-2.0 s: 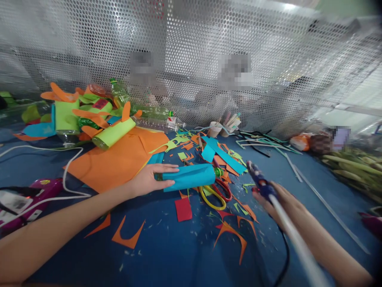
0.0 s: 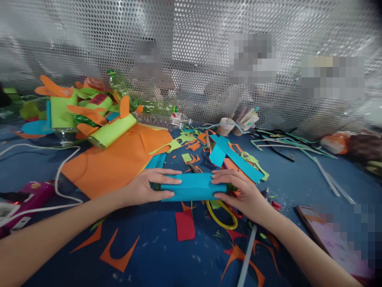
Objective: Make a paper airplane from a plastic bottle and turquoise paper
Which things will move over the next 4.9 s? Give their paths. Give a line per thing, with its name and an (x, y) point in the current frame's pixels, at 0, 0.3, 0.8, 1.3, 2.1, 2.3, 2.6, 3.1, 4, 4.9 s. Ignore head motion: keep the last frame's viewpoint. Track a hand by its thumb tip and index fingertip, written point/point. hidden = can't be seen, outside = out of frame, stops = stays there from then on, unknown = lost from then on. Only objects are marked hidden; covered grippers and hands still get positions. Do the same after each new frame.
plastic bottle wrapped in turquoise paper: (193, 187) (191, 188) (193, 186) (193, 185) (192, 184) (194, 183) (192, 184) (197, 185) (198, 192) (197, 178)
left hand: (173, 196)/(183, 183) (171, 196)/(182, 184) (167, 197)/(179, 191) (169, 193)/(177, 189) (169, 190)/(163, 184) (170, 185)/(173, 173) (172, 185)/(179, 172) (175, 205)/(175, 157) (180, 201)/(176, 164) unknown
right hand: (217, 194)/(212, 183) (218, 194)/(214, 188) (221, 198)/(213, 192) (208, 199)/(195, 190) (224, 195)/(219, 190) (224, 187)/(222, 176) (219, 190)/(210, 175) (219, 197)/(215, 172) (209, 200)/(216, 171) (240, 178)/(235, 161)

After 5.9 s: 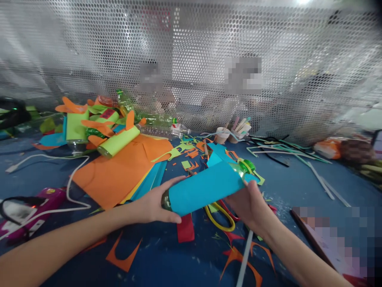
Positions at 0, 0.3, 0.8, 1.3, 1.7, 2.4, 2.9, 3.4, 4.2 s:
plastic bottle wrapped in turquoise paper: (206, 188) (205, 189) (203, 193) (201, 192) (198, 194) (177, 162) (178, 158) (182, 152) (190, 152)
dark blue hot glue gun: (262, 202) (262, 202) (262, 202) (262, 202) (262, 202) (262, 202) (261, 208) (261, 214) (258, 206)
yellow-handled scissors: (218, 215) (218, 215) (218, 215) (218, 215) (218, 215) (213, 209) stops
left hand: (181, 222)/(184, 176) (180, 229)/(184, 175) (181, 237)/(187, 179) (182, 227)/(184, 178) (180, 222)/(183, 181) (171, 175)/(169, 163) (169, 173)/(167, 150) (166, 159)/(175, 140) (181, 160)/(189, 149)
right hand: (244, 176)/(221, 165) (222, 189)/(212, 178) (222, 194)/(214, 178) (231, 186)/(223, 164) (231, 196)/(219, 168) (210, 199)/(204, 199) (232, 191)/(230, 192) (291, 253)/(262, 234) (262, 211)/(253, 203)

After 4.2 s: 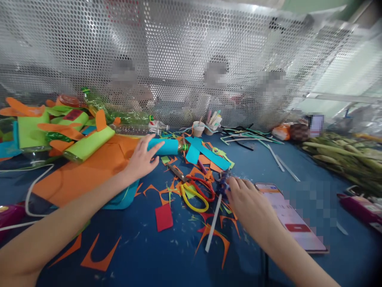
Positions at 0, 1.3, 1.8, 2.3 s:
yellow-handled scissors: (192, 195) (199, 175) stops
red-handled scissors: (202, 187) (206, 172) (202, 168) (202, 168)
turquoise paper strip: (193, 154) (193, 154) (168, 195) (168, 198)
left hand: (158, 155)/(164, 143) (202, 183)/(200, 163) (170, 187)/(174, 178) (167, 213)/(173, 195)
right hand: (229, 189)/(223, 184) (204, 169)/(195, 163) (177, 223)/(167, 226) (175, 221)/(170, 210)

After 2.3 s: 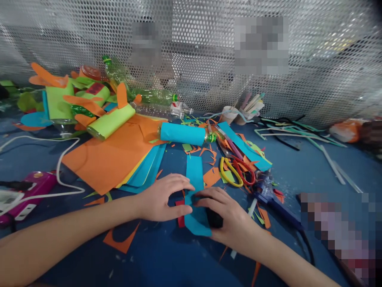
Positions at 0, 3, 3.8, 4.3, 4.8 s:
turquoise paper strip: (195, 196) (208, 218) (212, 226) (213, 223) (213, 223)
white marker pen with blue end: hidden (222, 121) (210, 165) (216, 177) (217, 179)
left hand: (192, 213)/(198, 192) (205, 238)/(208, 216) (202, 172)/(199, 172) (203, 181)/(203, 184) (208, 183)/(209, 188)
right hand: (200, 222)/(194, 208) (216, 127)/(220, 123) (220, 162)/(209, 166) (207, 168)/(212, 179) (208, 169)/(215, 181)

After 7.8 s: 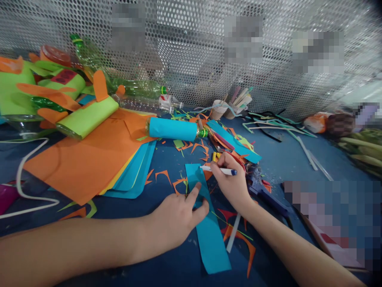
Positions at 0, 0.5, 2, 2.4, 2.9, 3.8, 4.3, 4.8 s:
white marker pen with blue end: (218, 170) (221, 171) (210, 174) (215, 170) (209, 176) (223, 171) (223, 170) (227, 167)
right hand: (213, 163)/(225, 171) (217, 165)/(229, 171) (204, 168)/(212, 176) (207, 162)/(211, 167) (197, 171)/(204, 175) (210, 159)/(218, 172) (209, 160)/(219, 171) (219, 153)/(223, 167)

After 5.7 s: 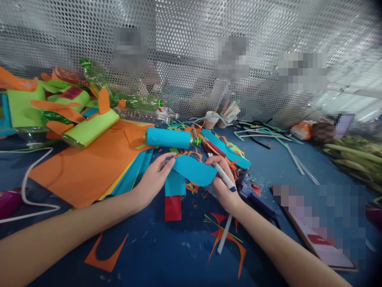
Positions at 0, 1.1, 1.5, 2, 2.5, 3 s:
turquoise paper strip: (192, 170) (202, 231) (197, 228) stops
white marker pen with blue end: (224, 177) (204, 182) (214, 177) (199, 183) (198, 184) (199, 181)
left hand: (176, 158)/(178, 154) (204, 210)/(190, 242) (181, 205)/(194, 198) (181, 209)/(193, 201) stops
right hand: (211, 173)/(210, 166) (190, 182)/(192, 175) (207, 167)/(201, 163) (190, 178)/(198, 182) (188, 179)/(196, 185) (190, 175)/(199, 181)

